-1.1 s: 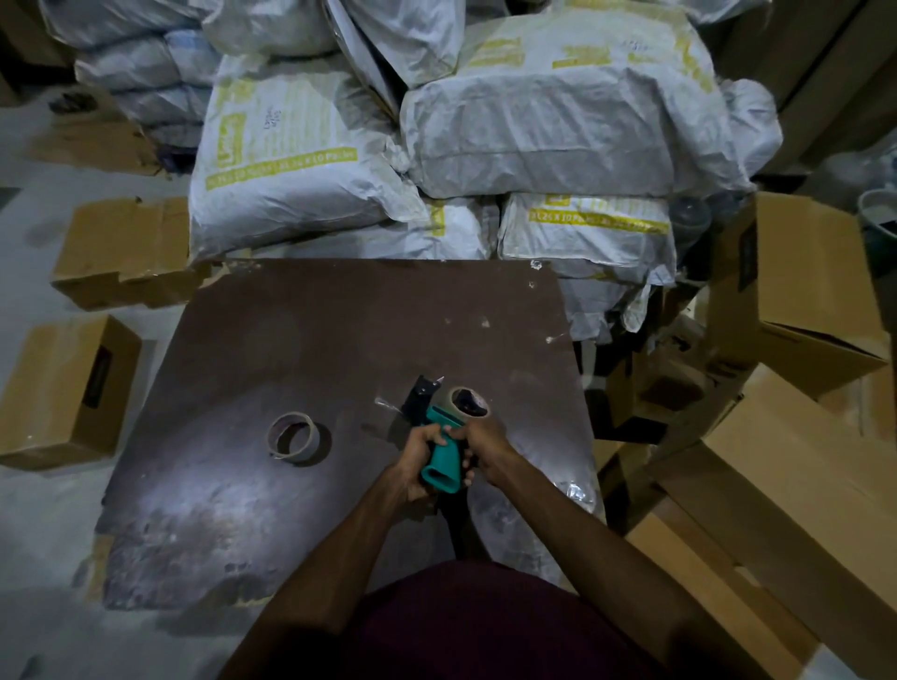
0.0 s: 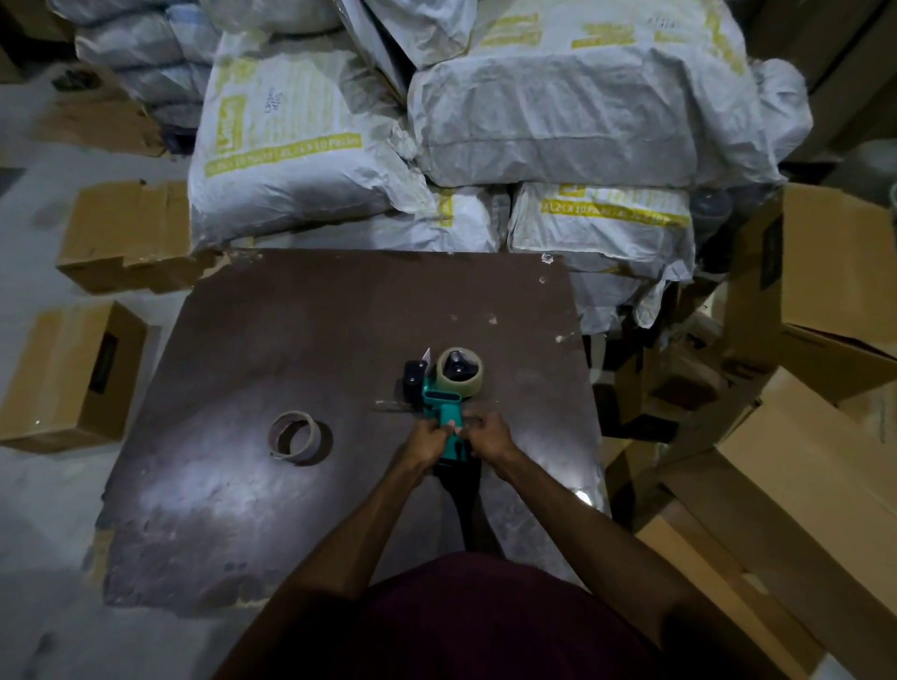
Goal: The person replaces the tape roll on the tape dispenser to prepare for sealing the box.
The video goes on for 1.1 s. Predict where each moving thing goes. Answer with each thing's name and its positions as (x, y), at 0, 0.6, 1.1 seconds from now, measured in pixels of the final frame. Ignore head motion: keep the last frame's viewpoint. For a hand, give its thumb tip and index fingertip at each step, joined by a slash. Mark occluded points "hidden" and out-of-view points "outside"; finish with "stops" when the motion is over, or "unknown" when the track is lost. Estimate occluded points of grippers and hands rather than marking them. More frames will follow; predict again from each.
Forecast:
left hand: (451, 430)/(452, 435) (448, 437)/(457, 436) (440, 422)/(450, 416)
right hand: (456, 432)/(458, 422) (467, 440)/(469, 417) (462, 424)/(460, 400)

